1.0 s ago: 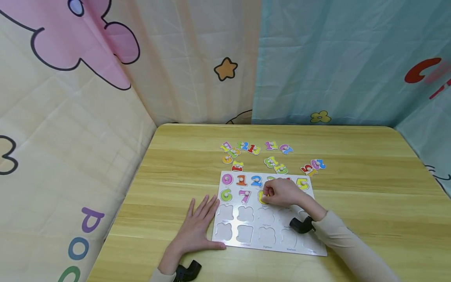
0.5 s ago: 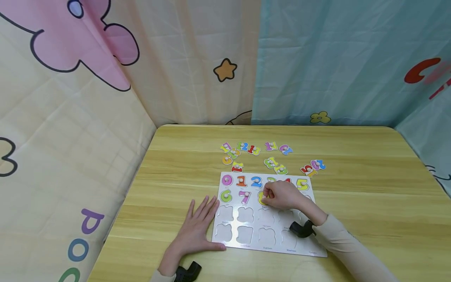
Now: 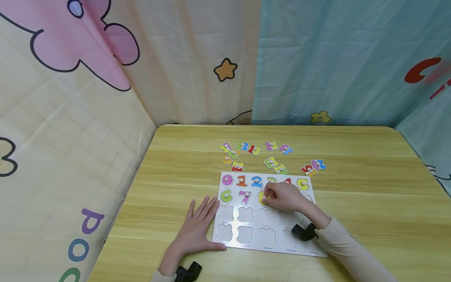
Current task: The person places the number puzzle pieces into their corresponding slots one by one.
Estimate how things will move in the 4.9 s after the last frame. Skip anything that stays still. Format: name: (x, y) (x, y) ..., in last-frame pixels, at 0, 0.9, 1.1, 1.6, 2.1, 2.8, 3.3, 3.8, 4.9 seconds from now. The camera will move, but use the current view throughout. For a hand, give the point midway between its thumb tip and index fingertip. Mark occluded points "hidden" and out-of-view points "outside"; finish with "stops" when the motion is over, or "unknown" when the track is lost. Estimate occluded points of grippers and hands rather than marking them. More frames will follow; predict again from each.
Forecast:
orange number 9 piece: (228, 161) (228, 161) (228, 161) (228, 160) (235, 159) (279, 193) (281, 198) stops
right hand: (264, 201) (247, 178) (234, 167) (226, 159) (237, 162) (280, 196) (283, 203) stops

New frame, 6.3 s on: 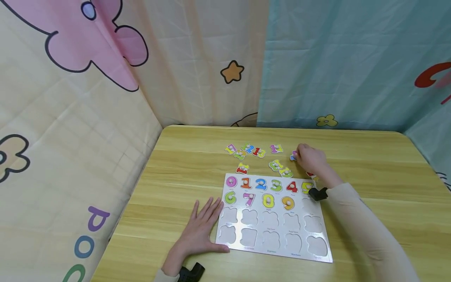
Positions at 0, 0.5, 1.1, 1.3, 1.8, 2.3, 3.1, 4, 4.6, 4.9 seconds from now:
blue and pink number 10 piece: (294, 156) (305, 187) (308, 204) stops
yellow and red number 11 piece: (242, 168) (242, 168) (242, 168) (242, 168) (242, 168) (242, 168) (240, 167) (230, 214) (227, 215) (227, 215)
right hand: (297, 156) (309, 188) (309, 207) (309, 208) (309, 208) (282, 191) (241, 171) (231, 216) (226, 217) (227, 217)

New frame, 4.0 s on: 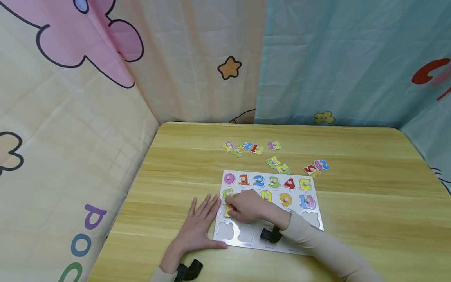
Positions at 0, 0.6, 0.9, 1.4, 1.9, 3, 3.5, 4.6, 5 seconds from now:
green and blue number 12 piece: (246, 146) (246, 146) (246, 146) (246, 146) (246, 146) (245, 146) (247, 203) (247, 216) (246, 216)
right hand: (229, 212) (224, 213) (225, 214) (226, 215) (237, 154) (243, 145) (245, 204) (245, 221) (245, 221)

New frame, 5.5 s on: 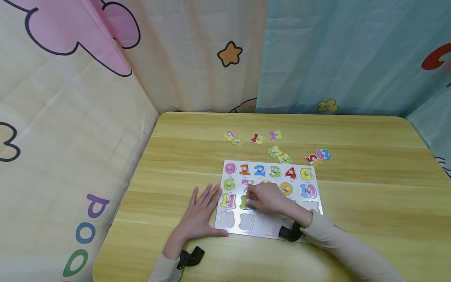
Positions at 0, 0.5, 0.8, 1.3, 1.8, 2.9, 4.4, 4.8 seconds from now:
yellow and green number 13 piece: (275, 152) (275, 152) (275, 152) (275, 152) (273, 152) (270, 158) (266, 204) (266, 204)
right hand: (246, 205) (246, 204) (247, 204) (262, 167) (275, 154) (272, 161) (267, 207) (268, 207)

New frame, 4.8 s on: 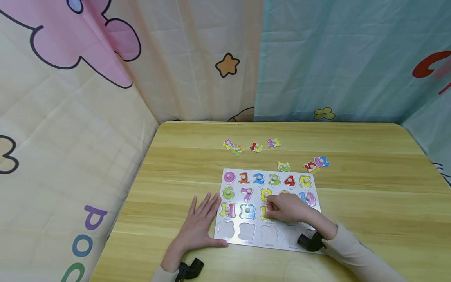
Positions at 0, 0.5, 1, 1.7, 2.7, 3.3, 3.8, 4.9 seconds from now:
purple and yellow number 14 piece: (274, 143) (274, 143) (273, 143) (273, 142) (289, 215) stops
right hand: (267, 216) (269, 197) (275, 141) (275, 142) (291, 218) (289, 217) (290, 218) (309, 176)

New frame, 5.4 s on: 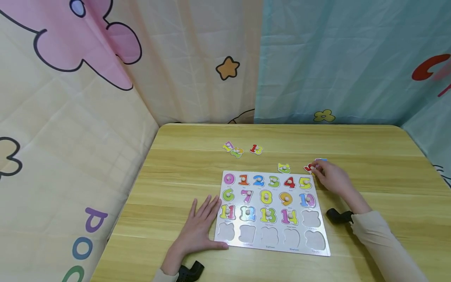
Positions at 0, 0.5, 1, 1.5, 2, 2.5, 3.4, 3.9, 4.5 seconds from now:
orange and red number 15 piece: (310, 168) (313, 169) (313, 201) (310, 215) (308, 218) (308, 217) (310, 219) hidden hidden
right hand: (312, 170) (317, 170) (316, 204) (312, 219) (311, 221) (310, 221) (265, 177) (235, 151) (237, 156)

